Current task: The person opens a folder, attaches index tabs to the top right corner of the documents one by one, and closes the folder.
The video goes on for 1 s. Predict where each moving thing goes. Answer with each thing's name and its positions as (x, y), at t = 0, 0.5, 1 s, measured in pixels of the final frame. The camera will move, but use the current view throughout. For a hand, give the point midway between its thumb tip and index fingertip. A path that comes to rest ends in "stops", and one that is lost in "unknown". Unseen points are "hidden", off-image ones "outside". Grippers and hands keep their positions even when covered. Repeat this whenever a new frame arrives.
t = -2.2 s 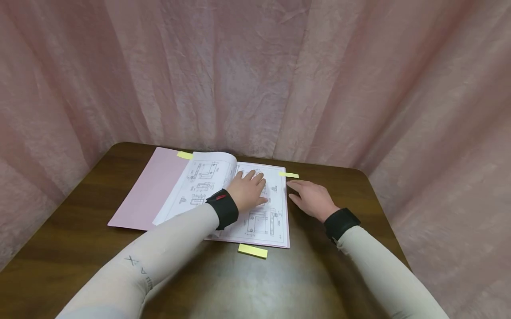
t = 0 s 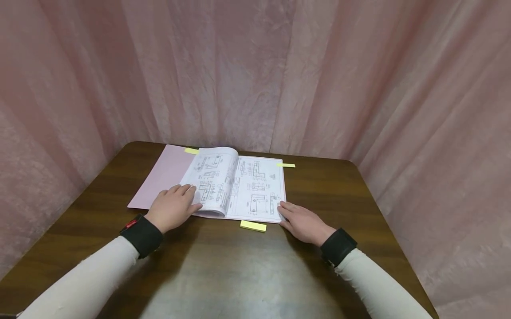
left hand: (195, 198) (161, 197) (148, 190)

